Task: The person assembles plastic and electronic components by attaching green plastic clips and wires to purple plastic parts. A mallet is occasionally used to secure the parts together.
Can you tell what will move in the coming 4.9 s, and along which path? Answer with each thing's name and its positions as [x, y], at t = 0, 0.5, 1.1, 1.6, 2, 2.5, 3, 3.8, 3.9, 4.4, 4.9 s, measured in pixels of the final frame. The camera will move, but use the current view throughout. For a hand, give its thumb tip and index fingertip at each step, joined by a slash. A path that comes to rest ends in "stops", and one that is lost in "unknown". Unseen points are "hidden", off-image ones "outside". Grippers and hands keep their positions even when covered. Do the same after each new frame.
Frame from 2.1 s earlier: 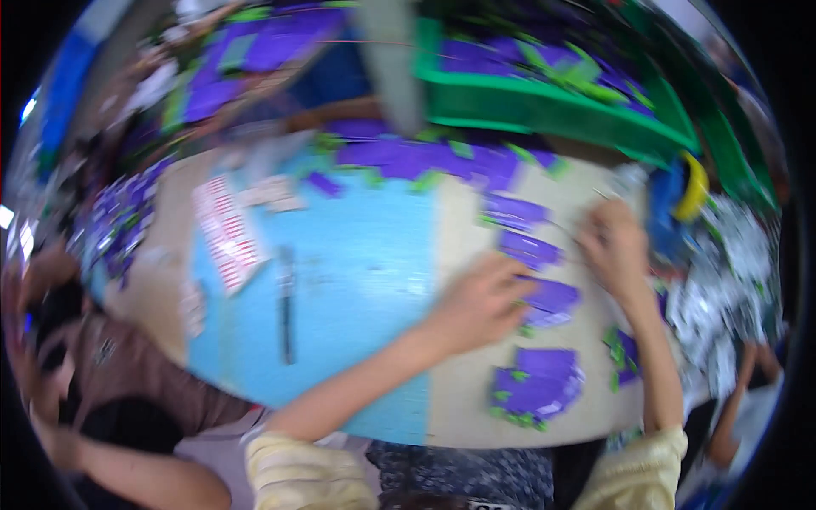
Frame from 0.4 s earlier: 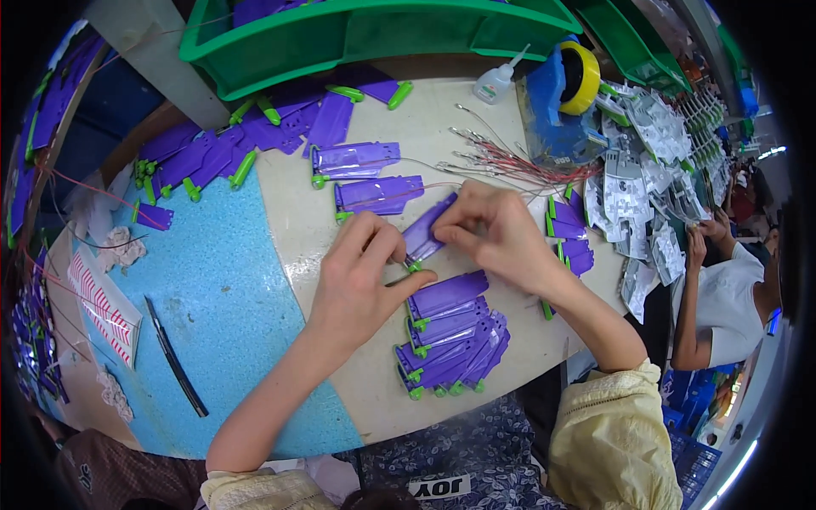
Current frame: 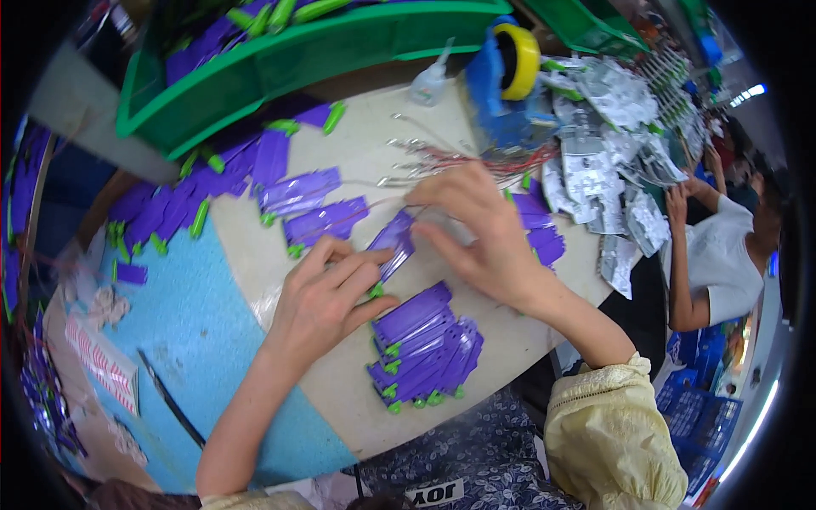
purple plastic part with green clip: [391, 245] [387, 243] [389, 245] [342, 244] stops
purple plastic part with green clip: [412, 314] [412, 314] [412, 314] [414, 306] [389, 291] [385, 275] [388, 260] [387, 256] [379, 260] [388, 257] [368, 280]
thin red wire with LED: hidden hidden hidden [412, 168] [439, 218] [468, 220] [420, 212] [431, 209] [422, 213] [432, 210] hidden
left hand: [387, 302]/[371, 279] [384, 300]/[355, 288] [384, 293]/[376, 257] [389, 324]/[387, 300] [384, 311]/[363, 259] [391, 310]/[368, 281] [390, 306]/[372, 296] [386, 309]/[370, 287] [389, 308]/[377, 257] [389, 302]/[383, 278] [391, 301]/[365, 252]
right hand: [443, 205]/[438, 187] [529, 128]/[532, 146] [402, 277]/[386, 259] [397, 166]/[401, 158] [383, 287]/[383, 281] [396, 288]/[389, 287] [405, 245]/[411, 241] [528, 134]/[532, 153] [512, 170]/[511, 185] [416, 268]/[406, 250] [382, 279]/[389, 276]

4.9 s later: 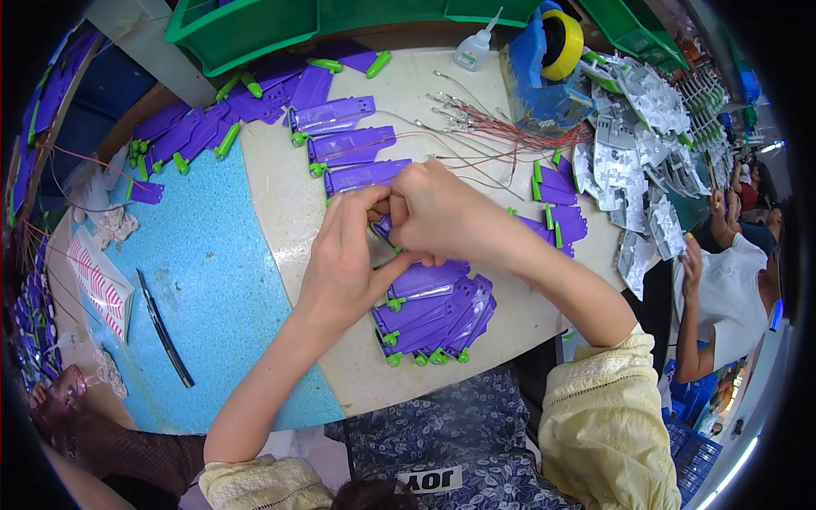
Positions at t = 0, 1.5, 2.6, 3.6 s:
purple plastic part with green clip: [388, 226] [383, 179] stops
purple plastic part with green clip: [427, 278] [396, 234] [406, 214] hidden
thin red wire with LED: hidden [412, 248] [458, 170] hidden
left hand: [407, 252]/[389, 194] [391, 262]/[374, 202] [402, 261]/[382, 246] [451, 252]/[453, 195]
right hand: [402, 227]/[410, 225] [404, 255]/[404, 250] [425, 214]/[431, 215] [571, 136]/[557, 146]

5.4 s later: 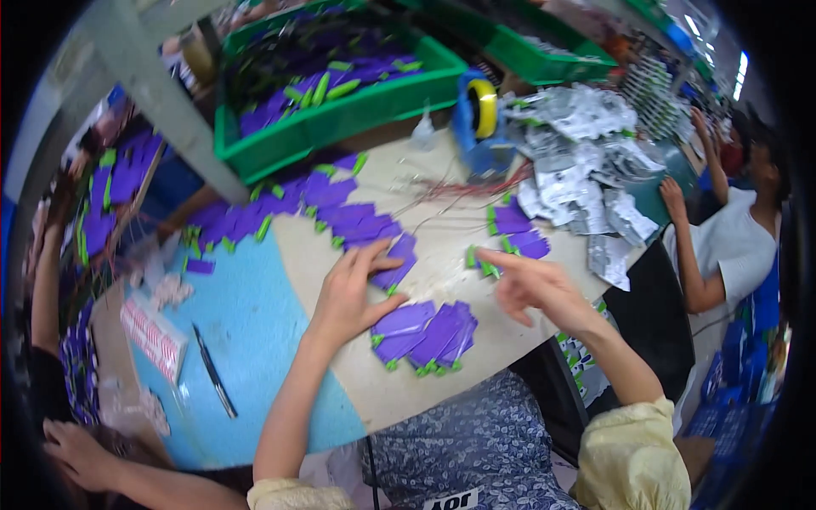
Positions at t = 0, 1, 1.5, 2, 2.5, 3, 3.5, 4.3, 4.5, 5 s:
purple plastic part with green clip: [331, 195] [331, 195] [331, 195] [331, 195] [331, 195] [331, 195] [366, 241] [340, 217] stops
purple plastic part with green clip: [347, 217] [347, 217] [347, 217] [347, 217] [347, 217] [347, 217] [372, 246] [347, 226] stops
purple plastic part with green clip: [363, 229] [363, 229] [363, 229] [363, 229] [363, 229] [363, 229] [379, 252] [355, 235] stops
purple plastic part with green clip: [375, 238] [375, 238] [375, 238] [375, 238] [375, 238] [375, 238] [381, 257] [364, 243] stops
purple plastic part with green clip: [395, 261] [396, 268] [395, 270] [392, 272] [390, 274] [370, 276] [376, 281] [356, 260] stops
thin red wire with LED: hidden [431, 223] hidden hidden hidden [437, 231] [433, 241] [413, 227] stops
thin red wire with LED: hidden hidden hidden hidden hidden hidden [408, 172] [400, 296] [399, 291] [406, 298]
left hand: [395, 300]/[382, 247] [398, 304]/[395, 280] [370, 202]/[365, 193] [510, 227]/[475, 188] [402, 335]/[389, 317] [375, 295]/[361, 275] [380, 290]/[355, 232] [400, 314]/[384, 272] [404, 314]/[382, 272] [406, 319]/[386, 286]
right hand: [536, 254]/[504, 244] [420, 252]/[417, 234] [278, 507]/[225, 473] [305, 282]/[292, 271] [393, 217]/[402, 209] [377, 276]/[384, 273] [409, 170]/[410, 163] [403, 296]/[399, 291] [403, 296]/[395, 289] [409, 297]/[402, 296]

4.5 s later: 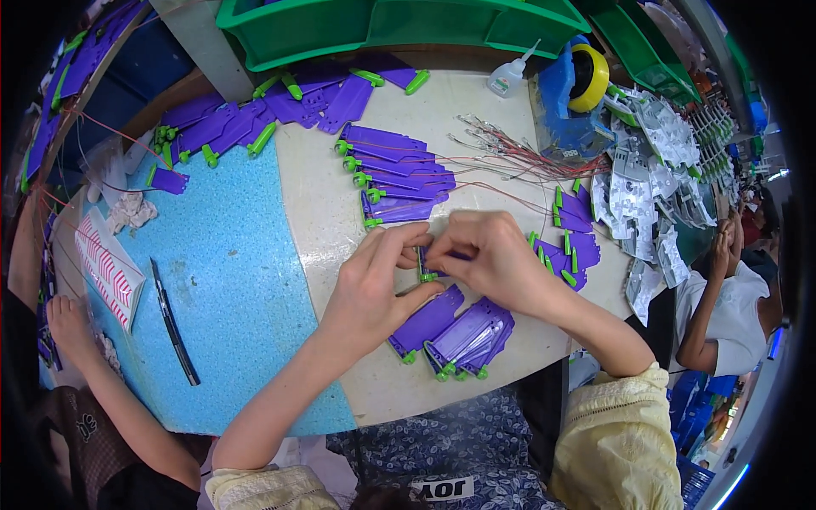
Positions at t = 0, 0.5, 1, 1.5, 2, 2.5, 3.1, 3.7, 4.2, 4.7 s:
purple plastic part with green clip: [436, 260] [440, 256] [444, 238] [454, 240] [431, 242] [404, 232] [440, 230] [450, 242] [440, 247] [425, 257]
thin red wire with LED: [437, 258] [446, 270] [444, 254] [472, 226] [484, 191] hidden hidden [498, 200] [494, 189] hidden
left hand: [436, 287]/[426, 229] [436, 293]/[427, 250] [434, 293]/[417, 283] [438, 292]/[433, 271] [429, 294]/[443, 238] [406, 279]/[408, 213] [435, 279]/[441, 204] [441, 293]/[449, 230] [439, 286]/[434, 208] [437, 284]/[427, 228]
right hand: [441, 265]/[434, 254] [450, 271]/[441, 265] [453, 256]/[453, 253] [479, 240]/[480, 223] [596, 129]/[589, 144] [721, 253]/[730, 246] [603, 289]/[550, 267] [469, 266]/[443, 259] [464, 234]/[470, 225] [449, 242]/[452, 243]

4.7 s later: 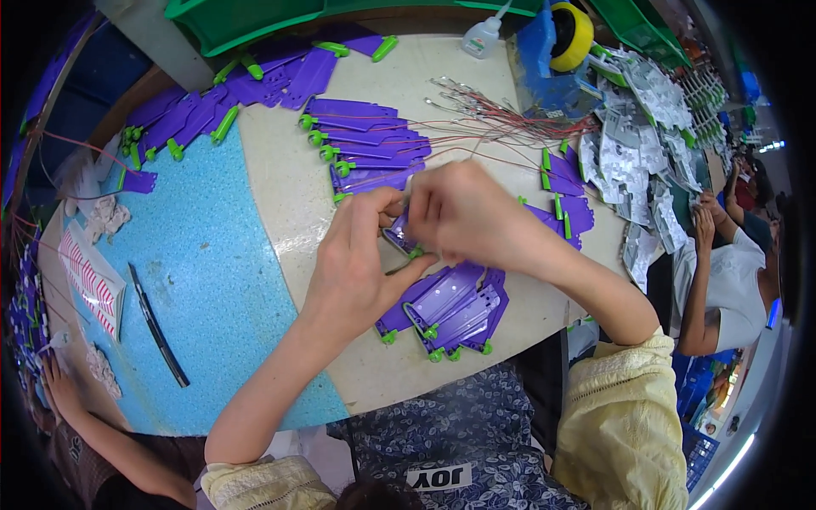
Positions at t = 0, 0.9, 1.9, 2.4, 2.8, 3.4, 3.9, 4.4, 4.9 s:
purple plastic part with green clip: [403, 232] [371, 180] stops
purple plastic part with green clip: hidden [402, 230] [411, 214] [408, 211] [407, 210] [413, 212] [410, 221] [393, 202] [383, 192]
purple plastic part with green clip: [407, 306] [407, 306] [407, 306] [407, 306] [407, 306] [407, 306] [407, 306] [407, 306] [394, 231]
thin red wire with LED: hidden [437, 219] [450, 171] [471, 163] [482, 162] [466, 166] [464, 170] [462, 176] [458, 185]
thin red wire with LED: hidden hidden hidden hidden hidden hidden hidden [475, 105] [515, 99]
left hand: [418, 259]/[399, 201] [387, 267]/[396, 231] [408, 267]/[388, 251] [406, 269]/[400, 244] [405, 269]/[378, 261] [415, 264]/[407, 193] [408, 266]/[392, 204] [383, 269]/[373, 230] [385, 271]/[387, 233]
right hand: [426, 213]/[429, 214] [465, 210]/[466, 199] [427, 213]/[430, 211] [538, 133]/[535, 112] [584, 92]/[578, 111] [423, 251]/[402, 235] [428, 199]/[433, 190] [474, 121]/[476, 121] [515, 123]/[529, 113]

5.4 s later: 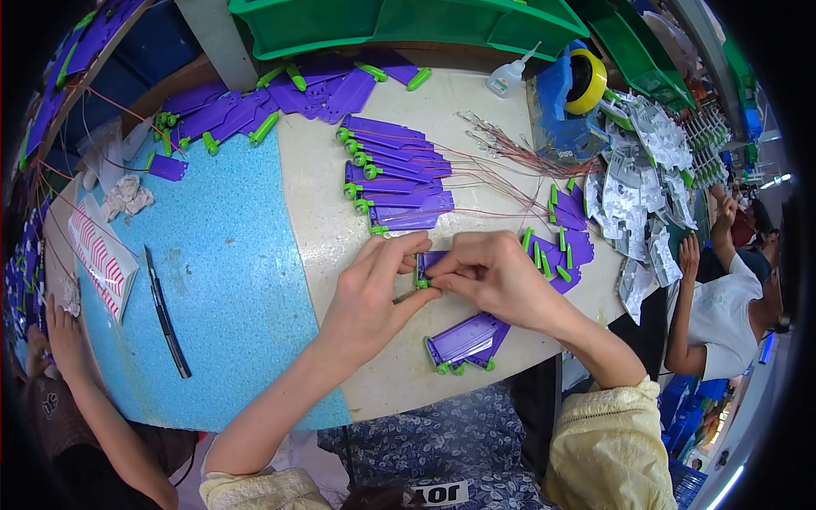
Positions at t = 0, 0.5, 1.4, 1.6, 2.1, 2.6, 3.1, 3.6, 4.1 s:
purple plastic part with green clip: [436, 266] [446, 241] [443, 240] [447, 243] [447, 239] [423, 265] [429, 217] stops
purple plastic part with green clip: [464, 339] [464, 339] [464, 339] [464, 339] [464, 339] [464, 339] [461, 321] [437, 266] [436, 258]
thin red wire with LED: [440, 274] [459, 234] [486, 231] [496, 231] [490, 230] [493, 231] [495, 232] hidden hidden
thin red wire with LED: hidden hidden hidden hidden hidden hidden [492, 126] [440, 260] [435, 267]
left hand: [433, 293]/[426, 235] [432, 293]/[420, 269] [427, 299]/[412, 276] [432, 295]/[439, 243] [436, 290]/[438, 251] [438, 291]/[428, 227] [434, 343]/[449, 320] [424, 290]/[418, 230] [425, 285]/[417, 233]
right hand: [442, 280]/[436, 273] [460, 248]/[466, 246] [600, 123]/[594, 137] [581, 152]/[582, 167] [454, 276]/[437, 257] [443, 261]/[447, 260] [492, 127]/[496, 124] [434, 266]/[437, 260] [442, 273]/[441, 265]

